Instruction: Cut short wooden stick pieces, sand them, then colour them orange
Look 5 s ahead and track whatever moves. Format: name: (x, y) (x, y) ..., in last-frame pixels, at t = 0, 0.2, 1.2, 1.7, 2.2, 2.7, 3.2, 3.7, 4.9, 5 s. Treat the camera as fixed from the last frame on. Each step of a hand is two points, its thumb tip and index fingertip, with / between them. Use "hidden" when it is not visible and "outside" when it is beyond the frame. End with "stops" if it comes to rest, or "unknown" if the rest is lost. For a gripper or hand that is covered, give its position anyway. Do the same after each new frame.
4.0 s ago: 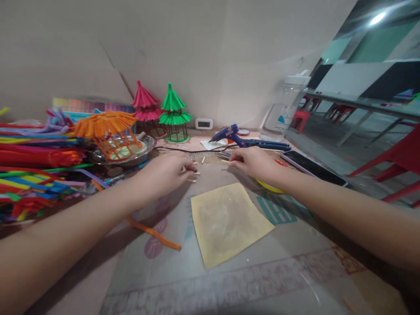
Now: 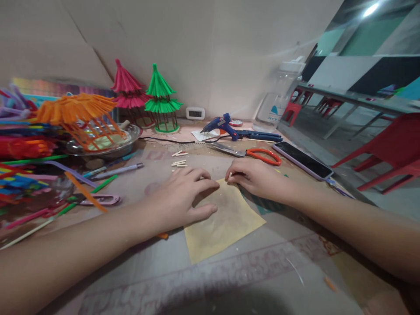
short wooden stick: (226, 182) (226, 188) (223, 186) (226, 189) (225, 182) (218, 189) (217, 189) (218, 188) (217, 184) (216, 187)
left hand: (216, 208)/(218, 191) (216, 207)/(219, 191) (215, 208)/(216, 192) (215, 208)/(217, 192) (215, 207)/(216, 192) (220, 193)/(216, 191) (217, 190)/(218, 184) (215, 186)/(215, 185) (217, 188)/(213, 186) (217, 189)/(213, 186)
right hand: (230, 178)/(228, 184) (228, 184)/(228, 189) (227, 186)/(232, 193) (226, 188)/(230, 194) (226, 182)/(223, 180) (219, 188)/(221, 183) (218, 193)/(218, 185) (220, 189)/(218, 182) (215, 191)/(221, 186) (215, 192)/(220, 186)

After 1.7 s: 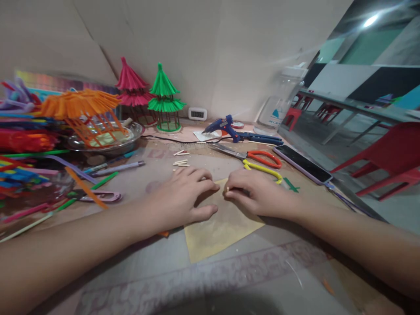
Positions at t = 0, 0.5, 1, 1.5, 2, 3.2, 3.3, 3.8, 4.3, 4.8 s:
short wooden stick: (226, 189) (226, 182) (220, 188) (219, 188) (220, 187) (218, 183) (217, 186) (232, 177) (232, 201) (248, 213)
left hand: (214, 208)/(217, 192) (214, 207)/(216, 192) (220, 192)/(216, 191) (218, 189)/(218, 183) (216, 185)/(216, 184) (217, 188)/(213, 186) (217, 189)/(214, 186) (204, 197)/(211, 186) (202, 199)/(205, 190) (204, 199)/(206, 189)
right hand: (226, 188)/(229, 194) (226, 182)/(224, 180) (219, 187)/(222, 183) (219, 192)/(219, 185) (221, 189)/(219, 182) (216, 190)/(222, 186) (215, 192)/(221, 186) (230, 167)/(232, 178) (226, 183)/(231, 199) (236, 196)/(241, 214)

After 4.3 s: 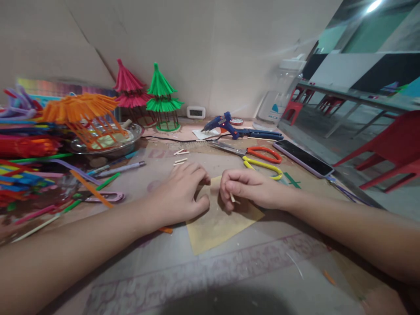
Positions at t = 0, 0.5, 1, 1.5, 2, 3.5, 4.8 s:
short wooden stick: (232, 197) (248, 208) (228, 183) hidden hidden (242, 194) (235, 187)
left hand: (204, 197)/(206, 187) (205, 196)/(207, 187) (214, 201)/(217, 191) (213, 200)/(219, 191) (213, 201)/(219, 191) (217, 203)/(231, 198) (218, 201)/(230, 197)
right hand: (226, 180)/(231, 196) (235, 192)/(241, 210) (227, 183)/(228, 188) (228, 181)/(232, 188) (228, 186)/(230, 192) (241, 196)/(244, 203) (232, 187)/(238, 193)

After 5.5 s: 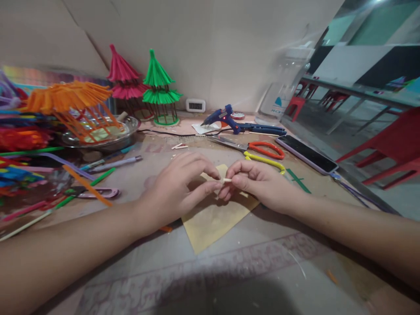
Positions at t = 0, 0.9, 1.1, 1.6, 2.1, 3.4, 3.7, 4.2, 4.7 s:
short wooden stick: (227, 180) (223, 182) (223, 183) (223, 181) (224, 162) (216, 170) (215, 169) hidden hidden
left hand: (221, 183)/(216, 182) (220, 182)/(223, 175) (220, 182)/(221, 180) (220, 182)/(216, 181) (217, 190)/(220, 185) (214, 197)/(218, 189) stops
right hand: (229, 177)/(229, 182) (224, 185)/(223, 193) (222, 190)/(224, 191) (224, 186)/(226, 180) (223, 161)/(226, 165) (220, 171)/(224, 176) stops

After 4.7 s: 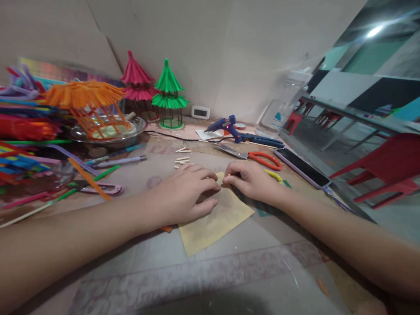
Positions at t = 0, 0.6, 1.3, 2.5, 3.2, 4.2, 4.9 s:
short wooden stick: hidden hidden hidden (217, 177) (221, 185) (217, 179) (219, 164)
left hand: (215, 199)/(218, 193) (216, 200)/(217, 194) (215, 199)/(217, 193) (214, 200)/(216, 193) (214, 200)/(216, 193) (219, 183)/(212, 178) (213, 186)/(214, 191)
right hand: (221, 176)/(227, 180) (221, 176)/(225, 182) (220, 176)/(223, 181) (220, 176)/(223, 182) (219, 178)/(223, 184) (217, 179)/(218, 187) (218, 167)/(218, 167)

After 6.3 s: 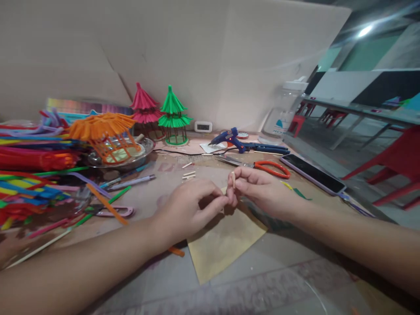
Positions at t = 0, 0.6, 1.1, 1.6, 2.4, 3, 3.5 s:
short wooden stick: (234, 179) (227, 193) (229, 190) (233, 189) (232, 193) (234, 190) (238, 184)
left hand: (226, 198)/(224, 206) (226, 193)/(225, 192) (220, 183)/(215, 195) (224, 190)/(222, 203) (232, 202)/(227, 207) (230, 200)/(228, 204) (223, 209)/(226, 211)
right hand: (234, 182)/(232, 187) (226, 200)/(223, 201) (236, 189)/(227, 189) (232, 191)/(226, 192) (231, 193)/(227, 196) (232, 187)/(227, 192) (234, 182)/(232, 176)

